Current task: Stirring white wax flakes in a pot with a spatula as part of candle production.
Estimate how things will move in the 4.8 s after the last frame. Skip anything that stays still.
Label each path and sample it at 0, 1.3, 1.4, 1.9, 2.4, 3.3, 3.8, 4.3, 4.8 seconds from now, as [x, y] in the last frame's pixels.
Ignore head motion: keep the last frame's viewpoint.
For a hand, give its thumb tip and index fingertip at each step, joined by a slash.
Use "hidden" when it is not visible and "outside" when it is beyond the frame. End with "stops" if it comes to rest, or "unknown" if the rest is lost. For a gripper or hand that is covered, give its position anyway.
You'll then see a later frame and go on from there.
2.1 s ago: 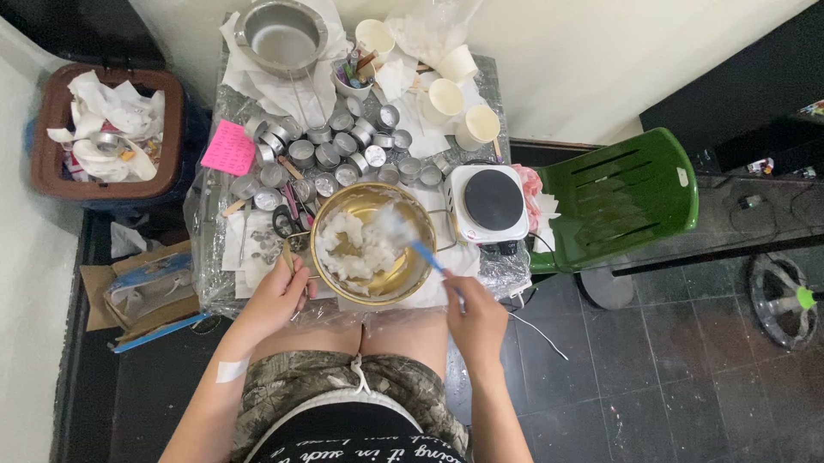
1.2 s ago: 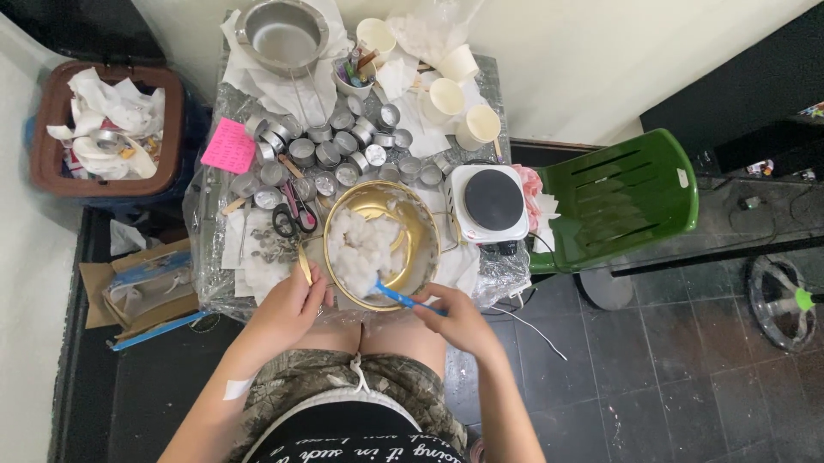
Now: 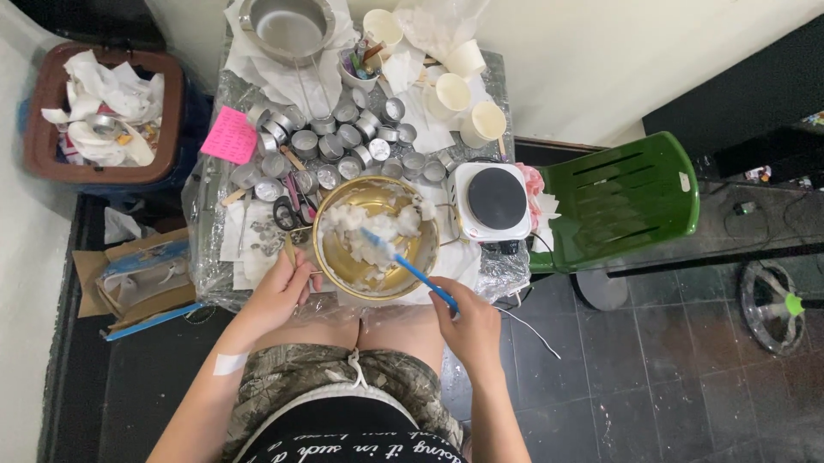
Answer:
blue spatula: [412, 269] [452, 286] [465, 286] [490, 267] [469, 235] [488, 262] [452, 278] [449, 281] [457, 271]
left hand: [309, 265]/[304, 267] [315, 290]/[314, 288] stops
right hand: [432, 294]/[434, 279] [475, 305]/[489, 301] [493, 307]/[507, 306] [523, 289]/[534, 291] [492, 246]/[508, 240] [498, 290]/[518, 284] [465, 304]/[480, 300] [468, 293]/[472, 289] [480, 289]/[487, 282]

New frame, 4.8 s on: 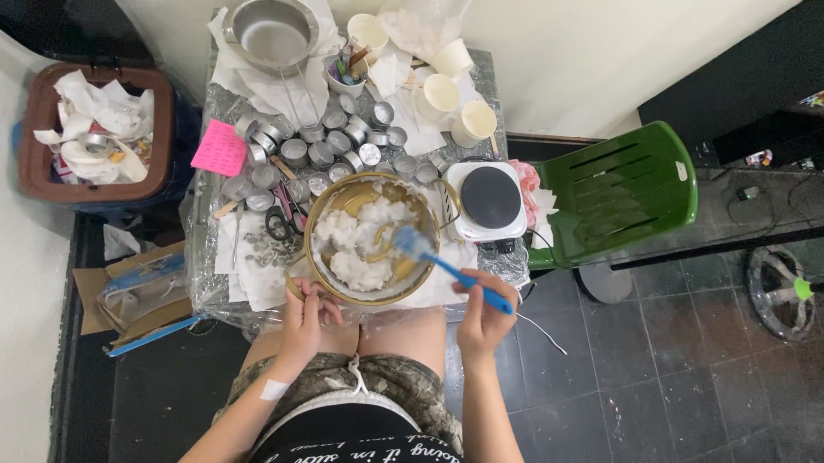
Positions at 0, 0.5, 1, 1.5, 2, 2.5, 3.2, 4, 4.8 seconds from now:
gold two-handled pot: [372, 239] [373, 236] [378, 232] [368, 245] [369, 246] [349, 249] [344, 254] [353, 259] [367, 262]
blue spatula: [452, 270] [395, 282] [379, 282] [395, 277] [402, 258] [379, 266] [350, 285] [378, 288] [378, 288]
left hand: [312, 294]/[311, 293] [313, 288]/[313, 286] [321, 284]/[320, 282] [298, 273]/[301, 266] [297, 269]/[300, 264] [271, 272]/[278, 269] [258, 251]/[265, 247] [274, 270]/[278, 266] [322, 153]/[315, 147]
right hand: [476, 287]/[483, 280] [413, 303]/[415, 300] [390, 318]/[390, 308] [403, 303]/[407, 298] [407, 274]/[407, 267] [380, 294]/[381, 282] [369, 331]/[368, 319] [451, 298]/[459, 282] [493, 100]/[495, 93]

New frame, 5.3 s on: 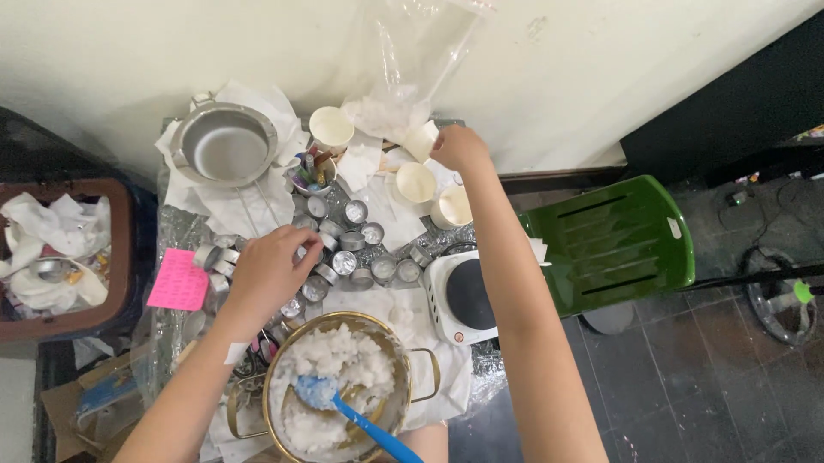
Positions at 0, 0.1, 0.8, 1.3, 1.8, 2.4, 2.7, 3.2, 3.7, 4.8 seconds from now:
long white plastic spoon: hidden hidden hidden hidden hidden [531, 24] [554, 263] [493, 326] [492, 327] [476, 339]
clear zip bag of wax flakes: [406, 75] [406, 75] [439, 64] [435, 71] [448, 78] [415, 97] stops
left hand: [320, 249]/[317, 245] [324, 245]/[322, 243] [370, 215]/[370, 210] [368, 218]/[367, 211] [362, 215]/[361, 210] [349, 230]/[349, 225] [361, 265]/[361, 261] [403, 274]/[414, 274] [400, 270]/[399, 272] [403, 282]/[407, 272]
right hand: [433, 153]/[434, 150] [446, 155]/[447, 150] [511, 19]/[505, 11] [499, 42]/[496, 42] [492, 83]/[501, 64] [573, 15]/outside [567, 256]/[624, 252] [508, 332]/[531, 326] [514, 332]/[532, 329] [494, 345]/[511, 345]

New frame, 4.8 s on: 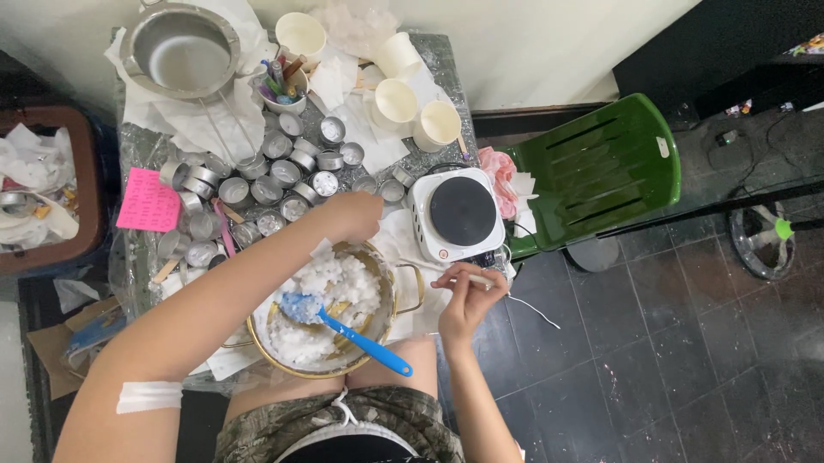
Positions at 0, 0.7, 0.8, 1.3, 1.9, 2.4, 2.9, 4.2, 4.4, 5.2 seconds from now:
gold two-handled pot: [322, 306] [322, 306] [322, 306] [322, 306] [318, 288] [334, 274] [332, 278] [332, 277] [329, 280] [329, 293]
long white plastic spoon: [444, 269] [441, 267] [446, 267] [408, 309] [449, 292] [459, 288] [431, 339] [462, 324] [470, 297] [290, 336]
left hand: [369, 224]/[372, 215] [367, 218]/[371, 213] [366, 215]/[366, 208] [230, 295]/[232, 271] [201, 324]/[223, 326] [237, 324]/[254, 334] [236, 321]/[253, 335] [237, 320]/[253, 332] [235, 321]/[254, 329] [298, 342]/[313, 331]
right hand: [463, 273]/[480, 270] [469, 282]/[481, 283] [481, 285]/[496, 287] [436, 331]/[460, 351] [498, 309]/[513, 305] [501, 310]/[504, 303] [477, 357]/[470, 357] [506, 330]/[510, 325] [523, 315]/[517, 308] [339, 422]/[337, 403]

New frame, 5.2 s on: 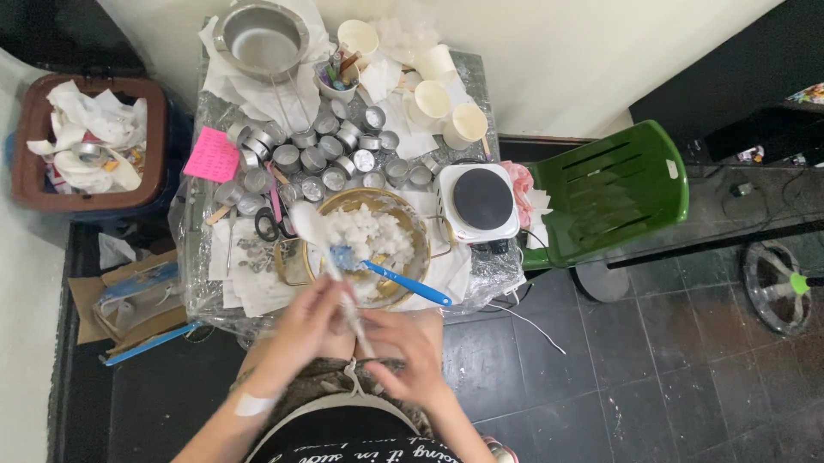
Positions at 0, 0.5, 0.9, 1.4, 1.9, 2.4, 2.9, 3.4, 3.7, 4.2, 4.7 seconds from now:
blue spatula: [389, 275] [389, 275] [389, 275] [389, 275] [389, 275] [389, 275] [390, 259] [384, 244] [387, 278] [371, 273] [410, 276]
long white plastic spoon: [335, 274] [256, 239] stops
left hand: [336, 292]/[348, 286] [267, 257]/[257, 259] [257, 259]/[243, 252] [261, 265]/[256, 260] [263, 266]/[257, 260] [269, 268]/[266, 263] [285, 260]/[281, 264] [294, 260]/[284, 259] [286, 256]/[282, 246] [290, 253]/[281, 240] [286, 256]/[280, 236]
right hand: [368, 356]/[369, 336] [478, 258]/[475, 253] [451, 239]/[443, 229] [441, 234]/[432, 229] [440, 239]/[428, 224] [459, 236]/[455, 228] [420, 264]/[421, 259] [408, 265]/[404, 258] [417, 284]/[414, 289] [409, 262]/[401, 284] [441, 256]/[432, 285]

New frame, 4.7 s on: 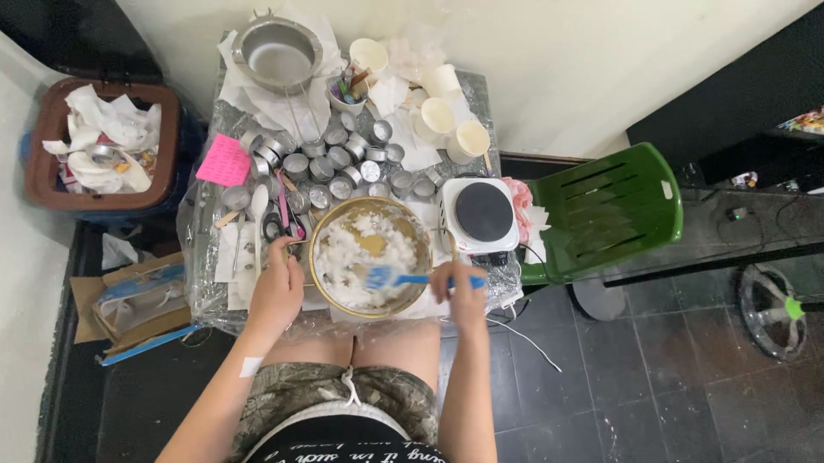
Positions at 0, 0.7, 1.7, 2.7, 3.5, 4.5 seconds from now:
gold two-handled pot: [369, 256] [371, 255] [376, 255] [376, 255] [387, 252] [375, 257]
blue spatula: [422, 279] [394, 272] [439, 268] [440, 288] [392, 290] [447, 284]
left hand: [295, 260]/[290, 240] [297, 262]/[294, 240] [304, 272]/[293, 244] [298, 238]/[308, 251] [319, 256]/[320, 254] [320, 298]/[313, 290]
right hand: [446, 265]/[436, 293] [412, 264]/[407, 287] [473, 240]/[463, 277] [466, 258]/[465, 294] [436, 287]/[420, 304] [468, 300]/[476, 290]

